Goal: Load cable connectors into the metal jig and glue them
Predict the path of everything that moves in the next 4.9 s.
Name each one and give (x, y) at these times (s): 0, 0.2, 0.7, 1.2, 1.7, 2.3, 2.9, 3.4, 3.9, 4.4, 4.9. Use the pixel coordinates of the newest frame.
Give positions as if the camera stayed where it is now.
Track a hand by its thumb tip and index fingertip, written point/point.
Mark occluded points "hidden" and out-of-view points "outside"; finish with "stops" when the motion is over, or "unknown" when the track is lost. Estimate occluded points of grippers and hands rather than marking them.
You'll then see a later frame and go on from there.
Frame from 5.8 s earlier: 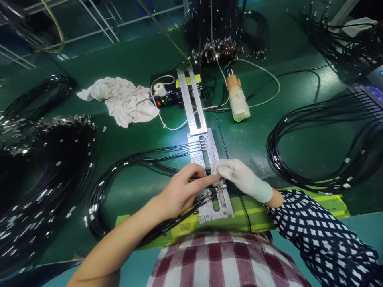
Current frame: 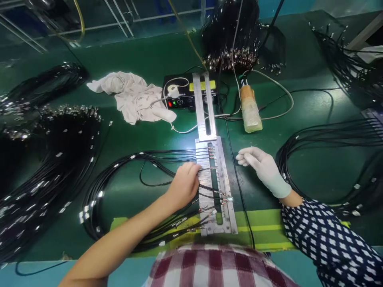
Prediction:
black cable with metal connector: (194, 170) (196, 170) (197, 161) stops
black cable with metal connector: hidden hidden hidden hidden (198, 185) (198, 181) (198, 174) (196, 166) stops
left hand: (196, 176)/(202, 170) (195, 174)/(200, 171) (191, 165)/(200, 161) (194, 162)/(202, 161) (192, 169)/(202, 162) (199, 178)/(203, 174) (197, 176)/(198, 177) (193, 171)/(200, 168) (191, 167)/(200, 163) (193, 168)/(200, 166) (193, 178)/(202, 171)
right hand: (243, 152)/(239, 153) (241, 156)/(237, 156) (239, 155)/(235, 156) (238, 155)/(234, 157) (238, 156)/(233, 157) (241, 161)/(236, 161) (240, 162)/(235, 162) stops

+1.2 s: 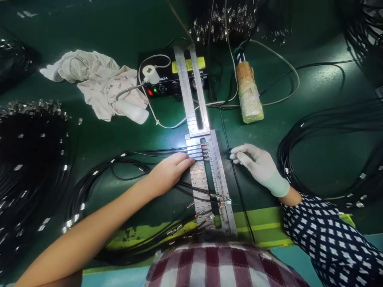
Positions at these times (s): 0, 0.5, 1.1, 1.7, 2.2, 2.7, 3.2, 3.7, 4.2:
black cable with metal connector: hidden (192, 189) (191, 184) (191, 176) (189, 167) (190, 163) (190, 164) (190, 165) (189, 161)
black cable with metal connector: hidden hidden hidden hidden hidden hidden (193, 195) (193, 195) (189, 171)
left hand: (185, 164)/(195, 161) (184, 171)/(195, 162) (192, 181)/(197, 175) (190, 179)/(192, 179) (185, 174)/(193, 169) (182, 169)/(192, 163) (184, 170)/(193, 166) (186, 182)/(195, 172) (187, 177)/(193, 176)
right hand: (236, 152)/(231, 154) (236, 153)/(230, 154) (240, 159)/(234, 158) (238, 160)/(232, 159) (238, 160)/(232, 160) (237, 160)/(231, 160) stops

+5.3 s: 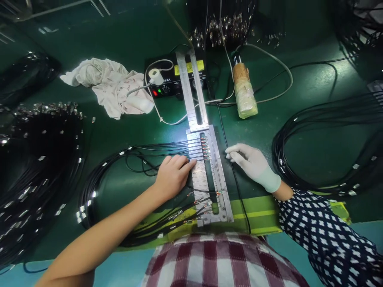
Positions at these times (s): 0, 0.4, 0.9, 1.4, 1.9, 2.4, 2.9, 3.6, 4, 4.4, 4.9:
black cable with metal connector: (194, 190) (197, 181) (185, 166) (190, 163) (191, 163) (191, 163) (190, 171) (197, 189) (198, 190) (200, 193) (198, 189)
left hand: (191, 168)/(200, 161) (196, 181)/(201, 177) (182, 170)/(187, 168) (185, 168)/(191, 164) (184, 173)/(195, 165) (189, 167)/(190, 169) (185, 173)/(190, 173) (207, 190)/(209, 186) (203, 192)/(207, 193) (209, 196)/(209, 196) (205, 187)/(204, 194)
right hand: (232, 152)/(226, 152) (234, 158)/(228, 158) (232, 156)/(227, 156) (232, 156)/(226, 156) (232, 155)/(226, 156) (232, 156)/(226, 155) (222, 167)/(218, 168) (212, 181)/(216, 191) (213, 185)/(215, 193) (213, 193)/(213, 199) (209, 186)/(213, 198)

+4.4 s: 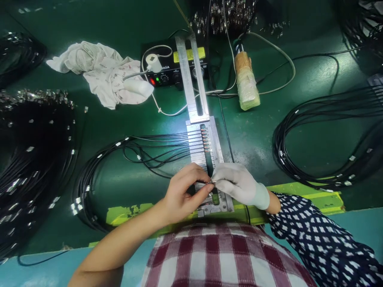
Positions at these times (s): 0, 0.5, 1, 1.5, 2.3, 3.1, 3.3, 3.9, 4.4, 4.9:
left hand: (211, 186)/(211, 186) (207, 178)/(206, 185) (205, 178)/(207, 180) (204, 181)/(205, 178) (208, 180)/(207, 183) (203, 185)/(210, 181) (206, 184)/(211, 180) (205, 184)/(210, 179) (207, 186)/(210, 178) (206, 185)/(206, 180)
right hand: (215, 182)/(214, 189) (211, 176)/(215, 189) (211, 174)/(215, 187) (212, 172)/(215, 187) (211, 176)/(215, 187) (216, 177)/(217, 186) (216, 177)/(216, 186) (215, 177)/(216, 186) (212, 177)/(216, 187) (210, 175)/(216, 189)

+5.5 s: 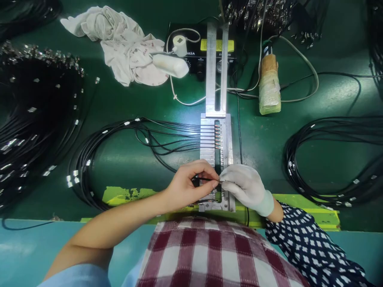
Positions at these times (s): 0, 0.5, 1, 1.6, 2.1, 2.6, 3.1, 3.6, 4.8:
black cable with metal connector: (208, 179) (207, 178) (208, 177) (209, 176) (210, 179) (210, 177) (210, 175) (212, 175) (209, 172)
left hand: (217, 183)/(217, 182) (214, 179)/(215, 177) (214, 179)/(217, 179) (213, 178)/(218, 177) (216, 184)/(219, 180) (216, 178)/(216, 177) (213, 177)/(221, 174) (213, 177)/(221, 174) (212, 177)/(216, 169)
right hand: (222, 183)/(221, 185) (222, 174)/(221, 183) (223, 173)/(221, 184) (223, 173)/(221, 186) (223, 183)/(219, 186) (221, 176)/(220, 186) (223, 171)/(222, 182) stops

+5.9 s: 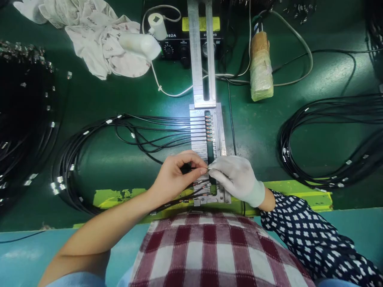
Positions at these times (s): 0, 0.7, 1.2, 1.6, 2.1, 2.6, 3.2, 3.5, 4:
black cable with metal connector: (200, 167) (200, 165) (201, 166) (200, 166) (200, 147) (193, 142) stops
left hand: (208, 168)/(206, 171) (205, 167)/(207, 160) (209, 169)/(209, 166) (208, 166)/(206, 170) (198, 149)/(199, 150) (186, 147)/(195, 145) (186, 148)/(198, 145) (187, 149)/(199, 145) (184, 157)/(196, 146)
right hand: (209, 171)/(209, 174) (213, 161)/(213, 172) (212, 162)/(213, 173) (210, 165)/(213, 175) (227, 141)/(225, 152) (237, 135)/(231, 140) stops

